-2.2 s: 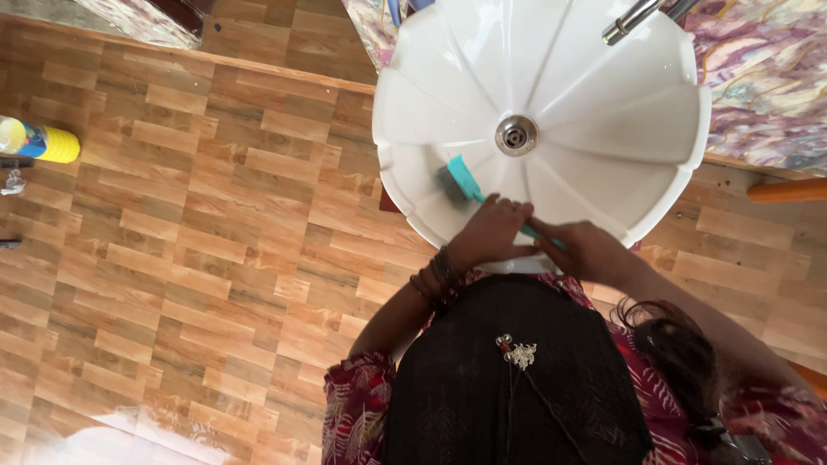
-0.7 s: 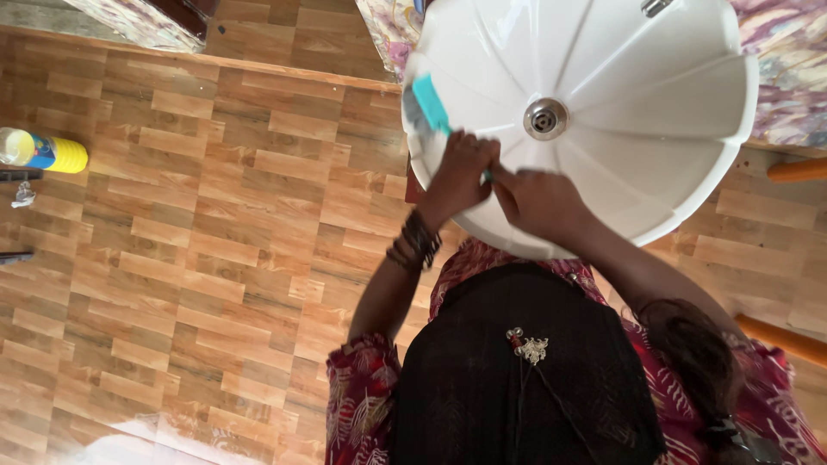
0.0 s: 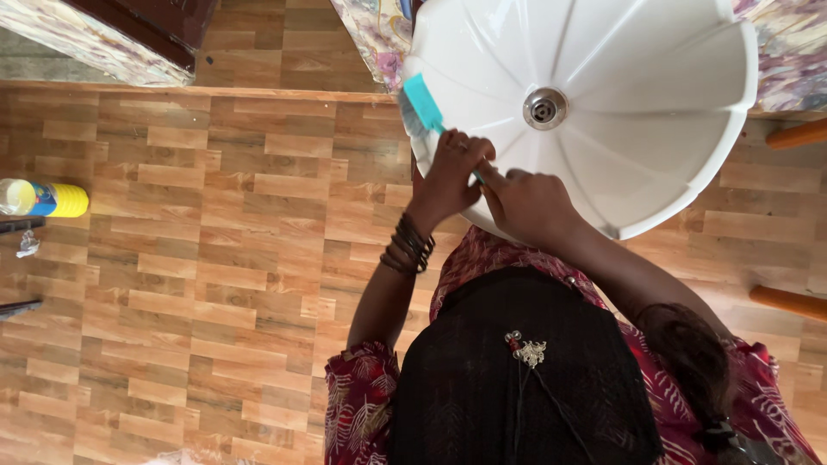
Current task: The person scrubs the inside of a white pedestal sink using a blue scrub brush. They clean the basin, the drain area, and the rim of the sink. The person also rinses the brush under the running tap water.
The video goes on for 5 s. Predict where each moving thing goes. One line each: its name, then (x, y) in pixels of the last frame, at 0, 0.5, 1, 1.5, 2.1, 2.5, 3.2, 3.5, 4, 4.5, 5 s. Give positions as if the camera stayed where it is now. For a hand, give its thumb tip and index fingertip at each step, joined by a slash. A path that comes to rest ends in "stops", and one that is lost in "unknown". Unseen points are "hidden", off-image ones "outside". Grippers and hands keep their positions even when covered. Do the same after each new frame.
turquoise scrub brush: (451, 139) (455, 164) (492, 194) (503, 201) (446, 163) (465, 185) (528, 231) (600, 254) (550, 262) (571, 282) (628, 297)
left hand: (480, 180)/(488, 159) (497, 191)/(493, 179) (534, 224)/(532, 210) (543, 234)/(547, 216) (489, 191)/(485, 179) (506, 217)/(504, 201) (574, 261)/(574, 245) (644, 290)/(649, 265) (593, 293)/(597, 269) (610, 320)/(612, 297) (653, 338)/(672, 318)
right hand: (491, 191)/(478, 158) (491, 217)/(480, 184) (528, 247)/(523, 219) (541, 259)/(532, 225) (480, 220)/(472, 183) (497, 248)/(488, 205) (572, 292)/(562, 264) (642, 321)/(638, 291) (590, 322)/(588, 291) (595, 351)/(600, 316) (659, 368)/(661, 337)

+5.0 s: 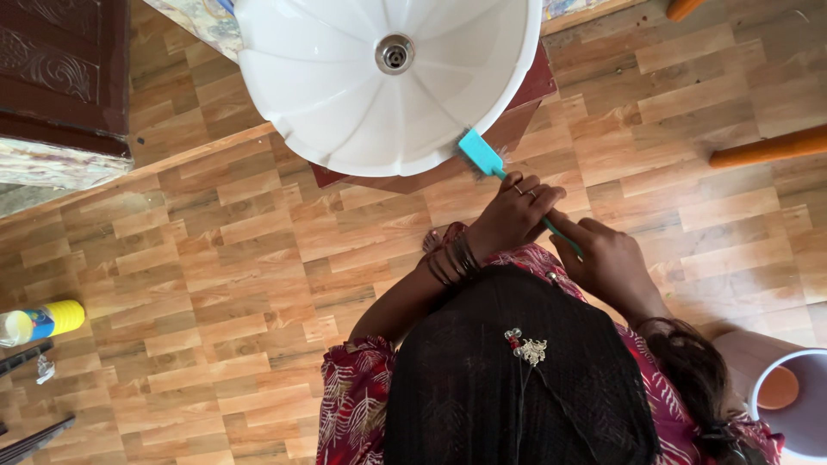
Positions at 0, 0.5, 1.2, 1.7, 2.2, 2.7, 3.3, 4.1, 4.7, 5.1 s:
turquoise scrub brush: (516, 190) (525, 212) (520, 142) (498, 173) (498, 167) (526, 138) (546, 116) (560, 93) (551, 104) (535, 157)
left hand: (554, 218)/(560, 193) (557, 249)/(569, 220) (537, 183)/(552, 167) (513, 212)/(530, 197) (516, 208)/(517, 200) (552, 174)/(548, 167) (573, 148)/(574, 136) (577, 125)/(582, 110) (569, 137)/(574, 126) (552, 178)/(552, 173)
right hand: (557, 240)/(549, 212) (558, 274)/(554, 237) (530, 202)/(534, 170) (495, 231)/(502, 201) (488, 226)/(501, 198) (537, 194)/(543, 165) (580, 168)/(579, 132) (600, 133)/(598, 104) (589, 153)/(587, 128) (571, 186)/(568, 167)

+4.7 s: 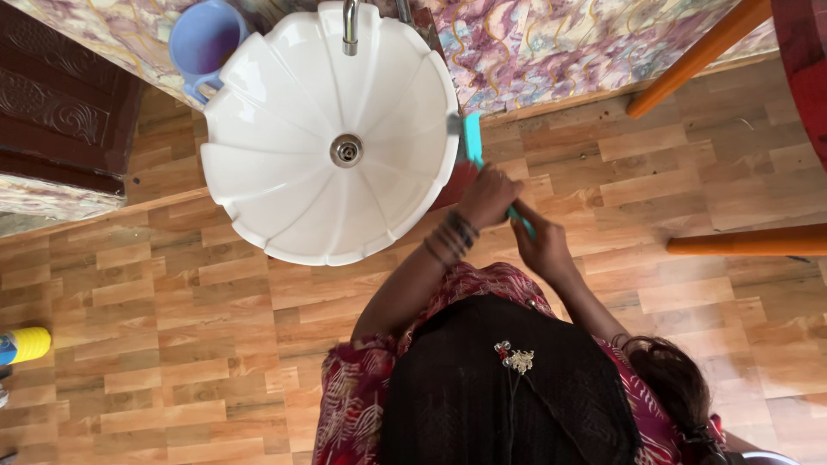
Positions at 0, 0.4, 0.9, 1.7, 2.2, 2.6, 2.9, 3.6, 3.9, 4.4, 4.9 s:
turquoise scrub brush: (488, 174) (481, 218) (492, 185) (378, 184) (324, 180) (317, 112) (297, 118) (292, 108) (307, 89) (307, 99) (291, 117)
left hand: (509, 203)/(512, 194) (499, 237)/(499, 233) (518, 201)/(523, 185) (407, 184)/(411, 174) (353, 206)/(347, 160) (350, 166)/(338, 109) (323, 154)/(324, 111) (308, 137)/(308, 101) (328, 130)/(344, 98) (320, 137)/(335, 107) (308, 131)/(312, 118)
right hand: (516, 223)/(517, 199) (509, 248)/(509, 229) (511, 241)/(518, 206) (359, 272)/(347, 261) (294, 202)/(292, 203) (285, 74)/(291, 102) (278, 70)/(275, 96) (273, 67)/(272, 77) (213, 30)/(207, 33) (247, 60)/(239, 61) (292, 82)/(289, 88)

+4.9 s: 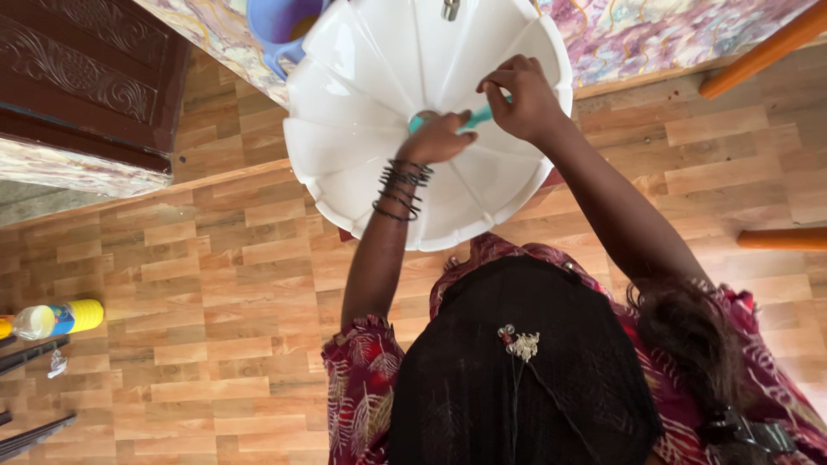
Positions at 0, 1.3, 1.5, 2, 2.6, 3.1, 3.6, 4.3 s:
turquoise scrub brush: (467, 120) (491, 130) (481, 112) (486, 106) (511, 143) (539, 150) (506, 190) (526, 217)
left hand: (476, 134)/(471, 120) (496, 144)/(499, 136) (474, 120)/(481, 118) (477, 99)/(489, 101) (514, 154)/(515, 146) (536, 189)/(528, 129) (554, 223)/(550, 201) (571, 232)/(574, 215)
right hand: (490, 86)/(483, 92) (452, 67)/(439, 79) (423, 36)/(414, 55) (437, 30)/(430, 54) (529, 77)/(518, 106) (621, 134)/(587, 160) (529, 223)/(522, 231) (547, 261)/(534, 242)

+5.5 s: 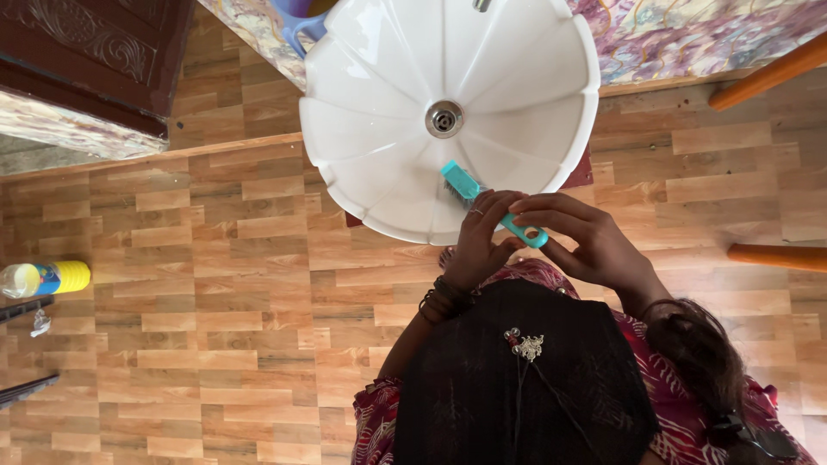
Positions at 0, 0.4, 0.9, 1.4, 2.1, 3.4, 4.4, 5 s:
turquoise scrub brush: (492, 208) (451, 176) (464, 195) (454, 186) (407, 193) (440, 141) (367, 91) (370, 99)
left hand: (527, 242)/(518, 197) (486, 193)/(481, 173) (485, 201)/(486, 192) (480, 217)/(485, 191) (443, 217)/(432, 186) (478, 209)/(450, 145) (402, 136)/(398, 102) (404, 143)/(403, 127)
right hand: (528, 244)/(516, 219) (495, 212)/(479, 190) (490, 231)/(480, 182) (492, 217)/(482, 186) (448, 213)/(446, 193) (458, 175)/(460, 155) (393, 136)/(395, 121) (390, 141)/(394, 117)

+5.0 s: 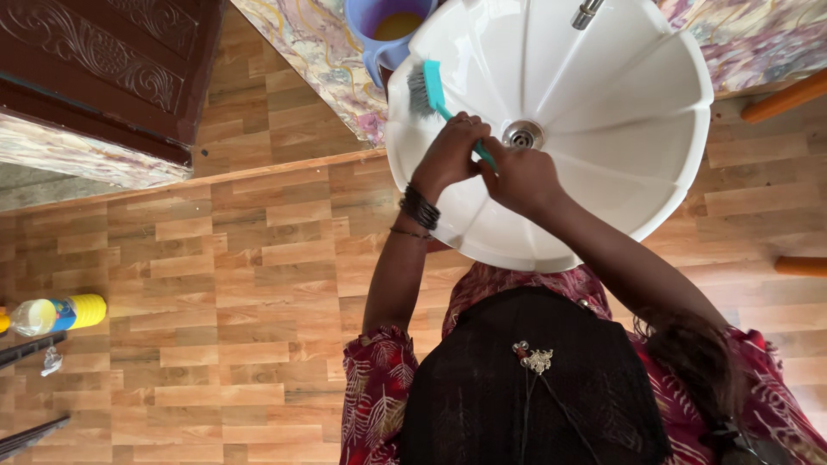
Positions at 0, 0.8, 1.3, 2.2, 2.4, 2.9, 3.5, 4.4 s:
turquoise scrub brush: (454, 123) (510, 210) (491, 174) (518, 172) (469, 112) (469, 119) (478, 99) (478, 111)
left hand: (482, 165)/(482, 149) (545, 237)/(545, 226) (518, 196)/(521, 194) (541, 193)/(552, 178) (497, 138)/(503, 114) (497, 144)/(511, 123) (500, 124)/(509, 109) (500, 134)/(510, 121)
right hand: (480, 165)/(483, 140) (547, 238)/(534, 209) (526, 209)/(520, 185) (547, 201)/(543, 179) (502, 157)/(500, 133) (508, 156)/(503, 134) (508, 146)/(504, 124) (509, 154)/(500, 123)

